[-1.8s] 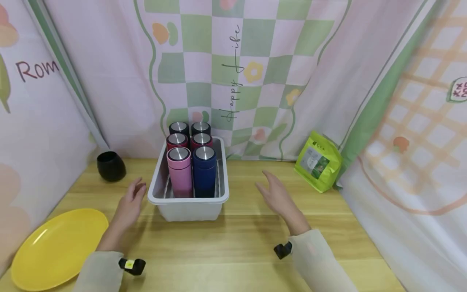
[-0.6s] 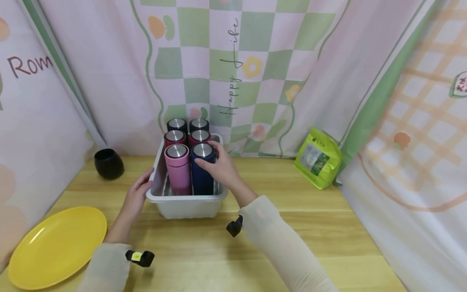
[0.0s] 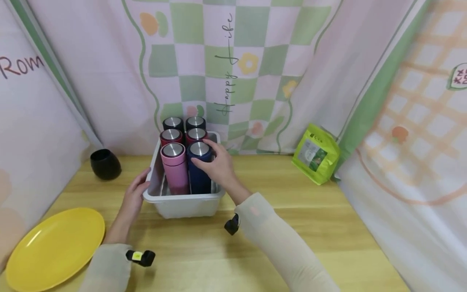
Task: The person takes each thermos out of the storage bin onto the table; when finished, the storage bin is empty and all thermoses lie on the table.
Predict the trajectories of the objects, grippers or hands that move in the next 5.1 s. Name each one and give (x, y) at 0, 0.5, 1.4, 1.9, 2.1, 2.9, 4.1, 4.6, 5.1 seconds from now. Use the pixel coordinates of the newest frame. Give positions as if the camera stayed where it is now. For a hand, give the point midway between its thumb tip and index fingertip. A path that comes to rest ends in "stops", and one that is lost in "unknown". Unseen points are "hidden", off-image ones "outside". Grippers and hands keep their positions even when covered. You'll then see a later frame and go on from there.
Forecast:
navy blue thermos: (200, 170) (204, 160) (242, 132) (273, 141) (281, 145) (292, 150) stops
right hand: (208, 149) (214, 131) (264, 92) (293, 108) (301, 115) (311, 124) (308, 121) (299, 115) (270, 116)

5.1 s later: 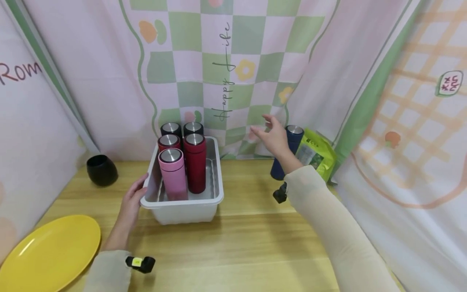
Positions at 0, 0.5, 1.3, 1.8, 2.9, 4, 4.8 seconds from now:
pink thermos: (174, 175) (174, 175) (174, 175) (174, 176) (177, 171) (219, 132) (258, 144)
right hand: (267, 121) (234, 127) (192, 145) (181, 156) (184, 146) (233, 95) (274, 116)

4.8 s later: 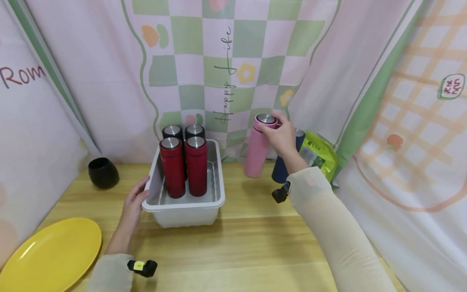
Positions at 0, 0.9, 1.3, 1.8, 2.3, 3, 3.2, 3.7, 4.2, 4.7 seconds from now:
pink thermos: (259, 147) (266, 158) stops
right hand: (275, 119) (281, 134) (279, 134) (279, 133) (269, 123) (229, 129) (219, 133) (207, 142) stops

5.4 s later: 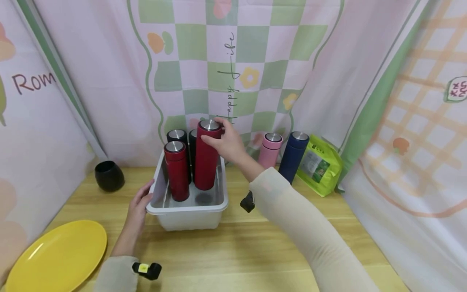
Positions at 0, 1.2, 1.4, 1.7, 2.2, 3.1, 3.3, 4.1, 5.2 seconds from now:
red thermos: (207, 156) (239, 128) (243, 134) (245, 144) (242, 156) (240, 161) stops
right hand: (218, 127) (255, 95) (258, 105) (259, 117) (255, 131) (252, 139) (252, 138) (228, 122) (184, 146)

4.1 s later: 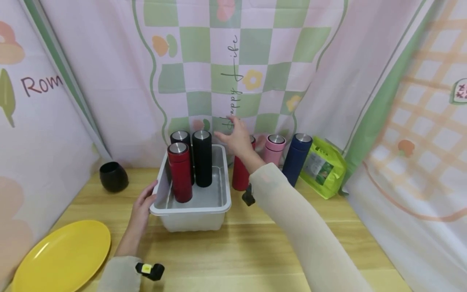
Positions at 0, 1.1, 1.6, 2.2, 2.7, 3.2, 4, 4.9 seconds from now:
red thermos: (180, 173) (180, 174) (180, 174) (184, 165) (194, 151) (211, 141) (266, 148) (301, 175)
right hand: (231, 124) (187, 147) (187, 149) (190, 137) (201, 119) (222, 105) (284, 114) (320, 148)

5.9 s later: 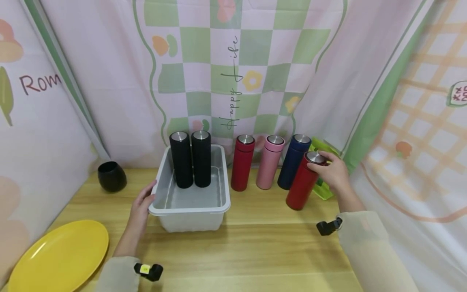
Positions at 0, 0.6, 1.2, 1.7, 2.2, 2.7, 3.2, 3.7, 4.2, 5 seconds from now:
black thermos: (201, 160) (201, 160) (201, 160) (201, 160) (201, 160) (206, 159) (205, 158) (212, 142) (236, 133) (271, 151)
right hand: (323, 157) (318, 142) (282, 129) (240, 128) (217, 133) (211, 136) (211, 132) (219, 112) (245, 99) (288, 119)

